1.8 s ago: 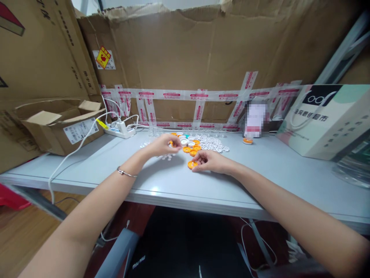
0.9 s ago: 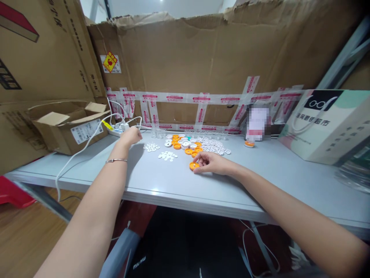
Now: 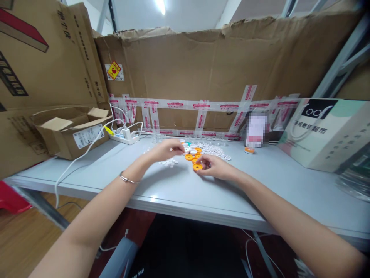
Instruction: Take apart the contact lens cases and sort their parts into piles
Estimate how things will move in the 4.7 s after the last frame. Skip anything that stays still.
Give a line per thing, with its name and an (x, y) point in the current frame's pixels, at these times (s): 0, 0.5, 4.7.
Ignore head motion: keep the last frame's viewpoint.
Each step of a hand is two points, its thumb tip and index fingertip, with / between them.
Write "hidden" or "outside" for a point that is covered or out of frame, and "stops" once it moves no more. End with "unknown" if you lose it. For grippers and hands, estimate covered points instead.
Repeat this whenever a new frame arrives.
orange lens case cap: (198, 167) (189, 165) hidden
orange contact lens case: (249, 151) (249, 151) (195, 168)
left hand: (181, 152)/(182, 153) (142, 156)/(145, 155) unknown
right hand: (198, 172)/(196, 165) (189, 169)/(187, 166) (196, 169)/(199, 165)

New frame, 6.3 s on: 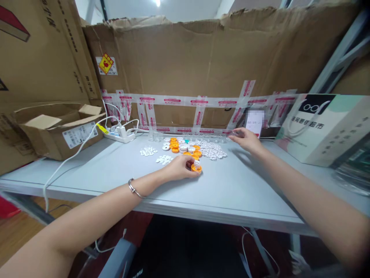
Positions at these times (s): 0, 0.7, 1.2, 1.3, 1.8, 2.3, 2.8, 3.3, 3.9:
small white printed insert: (197, 163) (197, 164) (198, 163) (198, 162) (202, 154) (202, 154) (201, 154) (199, 153) (202, 157)
left hand: (200, 174)/(196, 170) (200, 175)/(196, 169) (202, 175)/(196, 169) (202, 175)/(196, 168) (202, 174)/(197, 167) (204, 169)/(200, 159) (200, 157)/(203, 154) (199, 157)/(201, 154) (199, 160)/(203, 157)

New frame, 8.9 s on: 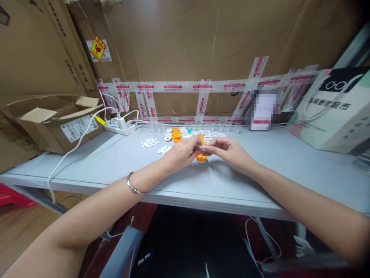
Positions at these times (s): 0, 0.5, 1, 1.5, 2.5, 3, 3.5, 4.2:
small white printed insert: (203, 148) (205, 150) (209, 142) (224, 141) hidden hidden hidden hidden
left hand: (201, 150)/(201, 148) (200, 150)/(203, 149) (199, 149)/(201, 151) (195, 146)/(199, 147) (205, 164)/(201, 154) (203, 164)/(200, 157) (202, 164)/(197, 158) (203, 158)/(200, 156)
right hand: (204, 148)/(205, 152) (205, 145)/(203, 149) (210, 138)/(210, 144) (223, 139)/(224, 141) (224, 137)/(229, 141) (220, 137)/(225, 138) (199, 164)/(200, 156) (201, 162)/(201, 160)

